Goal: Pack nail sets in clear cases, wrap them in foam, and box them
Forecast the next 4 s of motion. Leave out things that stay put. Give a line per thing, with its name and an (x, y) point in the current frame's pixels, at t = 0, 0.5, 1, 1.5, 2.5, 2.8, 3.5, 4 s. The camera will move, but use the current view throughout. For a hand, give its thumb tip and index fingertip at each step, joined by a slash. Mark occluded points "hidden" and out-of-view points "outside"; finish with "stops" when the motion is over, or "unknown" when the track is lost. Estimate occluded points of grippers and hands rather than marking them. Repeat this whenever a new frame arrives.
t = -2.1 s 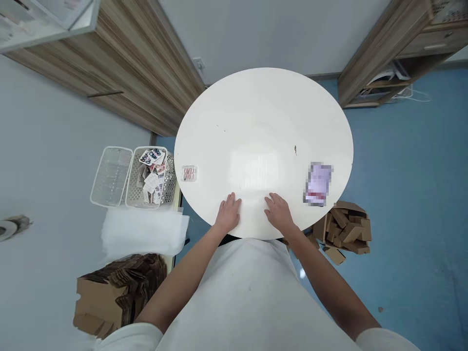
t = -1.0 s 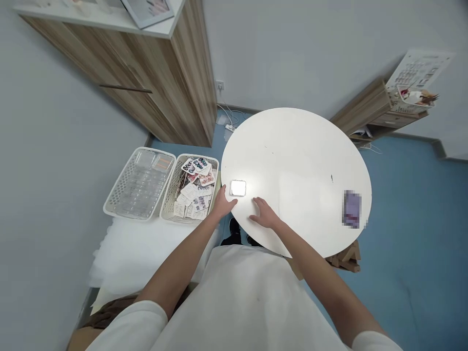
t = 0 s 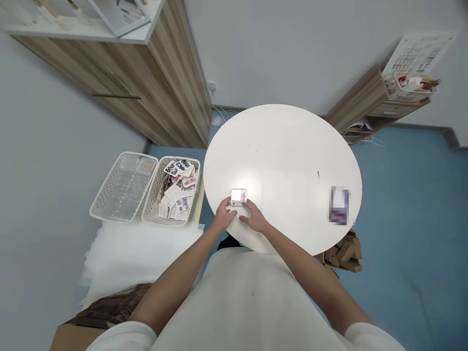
clear plastic case with nail set: (238, 197) (283, 215) (282, 222) (279, 220) (275, 228) (277, 232) hidden hidden
white foam wrapping sheet: (284, 198) (284, 198) (284, 198) (284, 198) (282, 206) stops
left hand: (234, 211)/(230, 197) (280, 231)/(278, 215) (277, 239)/(278, 223) (268, 242)/(272, 228) (268, 239)/(277, 231) (271, 237)/(276, 233) stops
right hand: (240, 218)/(242, 203) (300, 235)/(290, 220) (296, 240)/(288, 226) (286, 239)/(281, 226) (281, 239)/(279, 232) (282, 239)/(279, 230) (288, 252)/(279, 240) (289, 236)/(282, 231)

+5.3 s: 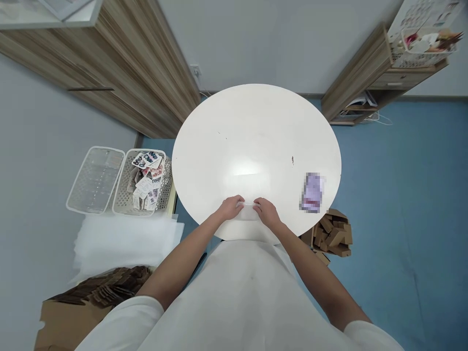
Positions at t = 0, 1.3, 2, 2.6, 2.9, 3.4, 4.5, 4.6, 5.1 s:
white foam wrapping sheet: (248, 195) (243, 205) (245, 209) (244, 210) (247, 207) (242, 204) (246, 203) stops
left hand: (242, 206)/(245, 203) (237, 232)/(243, 216) (237, 232)/(243, 217) unknown
right hand: (257, 207)/(253, 204) (243, 235)/(243, 216) (260, 231)/(271, 220) (261, 224)/(266, 228) (260, 221)/(263, 225) (249, 220)/(245, 215) (247, 225)/(243, 222) (249, 224)/(244, 222) (244, 219)/(245, 222)

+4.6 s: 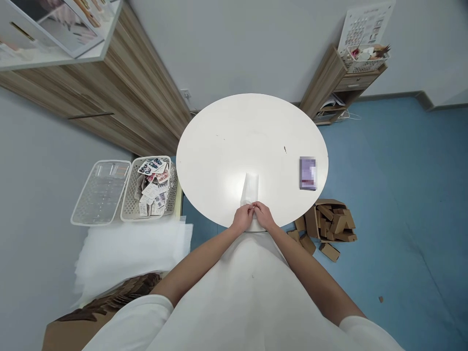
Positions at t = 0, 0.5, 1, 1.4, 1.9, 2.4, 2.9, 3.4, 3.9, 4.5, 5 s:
white foam wrapping sheet: (250, 192) (250, 194) (252, 196) (251, 205) (251, 201) (254, 201) (253, 198) (253, 200) (253, 200) (214, 190) (196, 182)
left hand: (252, 210)/(254, 213) (253, 224)/(254, 223) (248, 213)/(254, 202) (249, 221)/(251, 208) (248, 210)/(247, 203) (249, 204)/(246, 199) (249, 203)/(242, 198) (253, 212)/(245, 200) (247, 216)/(246, 204) (211, 206)/(209, 196) (190, 197)/(189, 185)
right hand: (256, 209)/(251, 209) (251, 206)/(252, 209) (252, 222)/(252, 201) (258, 229)/(250, 211) (258, 200)/(254, 209) (257, 204)/(260, 202) (256, 215)/(257, 202) (259, 211)/(257, 201) (263, 208)/(260, 201) (221, 196)/(222, 190) unknown

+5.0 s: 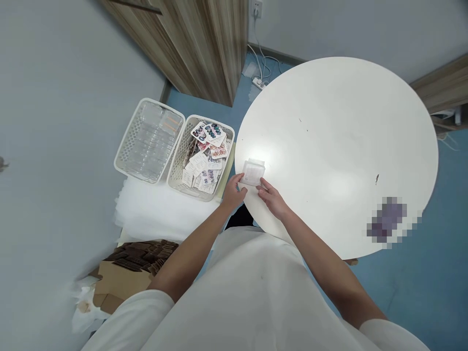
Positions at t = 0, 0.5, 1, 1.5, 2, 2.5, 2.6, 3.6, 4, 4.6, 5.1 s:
brown cardboard mailer box: (118, 286) (118, 286) (118, 286) (118, 286) (118, 286) (118, 286) (118, 286) (144, 289) (140, 290) (137, 302) (159, 301)
left hand: (243, 189)/(245, 174) (246, 188)/(246, 172) (246, 211)/(246, 201) (263, 263)/(262, 250) (227, 298)/(225, 282) (160, 340)/(155, 324) (166, 330)/(160, 318) (164, 326)/(173, 318) (154, 336)/(165, 325) outside/(170, 336) outside

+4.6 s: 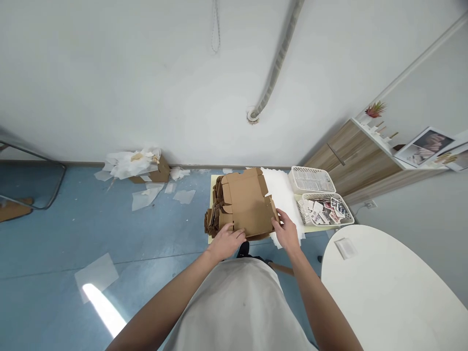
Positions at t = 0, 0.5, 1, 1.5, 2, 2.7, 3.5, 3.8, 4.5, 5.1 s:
brown cardboard mailer box: (247, 204) (251, 218) (282, 219) (363, 279) (380, 333) (388, 340) (374, 332) (370, 326) (372, 328) (358, 326)
left hand: (243, 239)/(244, 238) (217, 233)/(216, 233) (253, 235)/(252, 231) (343, 276)/(339, 263) (367, 302)/(357, 285) (356, 308)/(361, 291) (351, 324)/(368, 333) (357, 332)/(375, 328) (349, 327)/(383, 329) (331, 301)/(349, 286)
right hand: (274, 218)/(276, 209) (285, 229)/(283, 221) (319, 253)/(313, 243) outside/(393, 340) outside outside outside outside outside outside/(375, 347)

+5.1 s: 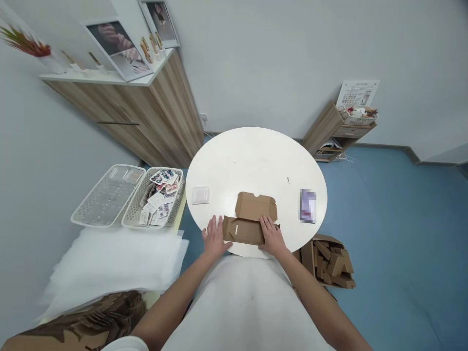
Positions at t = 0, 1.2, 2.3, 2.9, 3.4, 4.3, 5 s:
brown cardboard mailer box: (251, 218) (248, 223) (249, 223) (251, 221) (250, 223) (250, 222) (262, 199)
left hand: (230, 243)/(224, 218) (231, 235)/(230, 231) (235, 239)/(228, 223) (238, 250)/(237, 218) (238, 252)/(237, 219) (240, 245)/(228, 222) (248, 215)/(244, 210)
right hand: (261, 246)/(259, 219) (254, 259)/(253, 223) (253, 256)/(255, 221) (268, 248)/(282, 229) unknown

